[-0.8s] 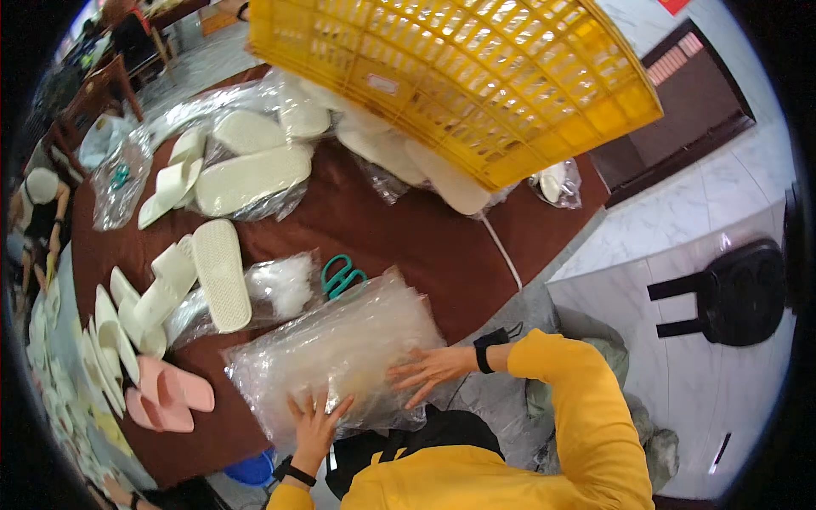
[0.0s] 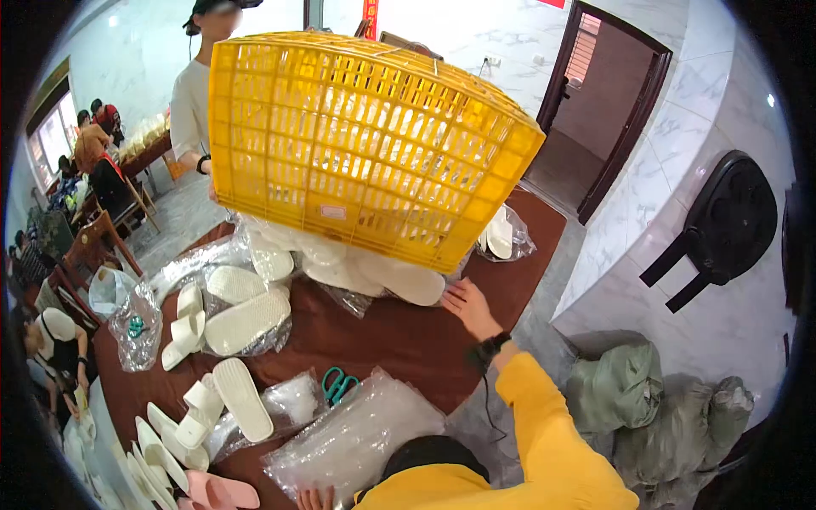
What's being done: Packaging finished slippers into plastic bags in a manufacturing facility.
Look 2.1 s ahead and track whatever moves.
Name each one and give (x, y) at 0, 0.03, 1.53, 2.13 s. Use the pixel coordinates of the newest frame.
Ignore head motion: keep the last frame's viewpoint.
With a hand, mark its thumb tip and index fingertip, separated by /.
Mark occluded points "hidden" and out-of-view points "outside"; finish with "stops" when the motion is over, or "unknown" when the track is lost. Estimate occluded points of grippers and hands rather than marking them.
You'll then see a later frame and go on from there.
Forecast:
yellow plastic crate: (367, 150) (367, 150) (334, 108) (358, 77)
large clear bag of white slippers: (347, 259) (347, 259) (347, 259) (327, 256)
left hand: (338, 509)/(328, 488) (337, 509)/(327, 488) (324, 423)/(308, 378) (365, 384)/(360, 329)
right hand: (450, 289)/(442, 289) (459, 275)/(448, 280) (504, 228)/(489, 228) (495, 176)/(482, 181)

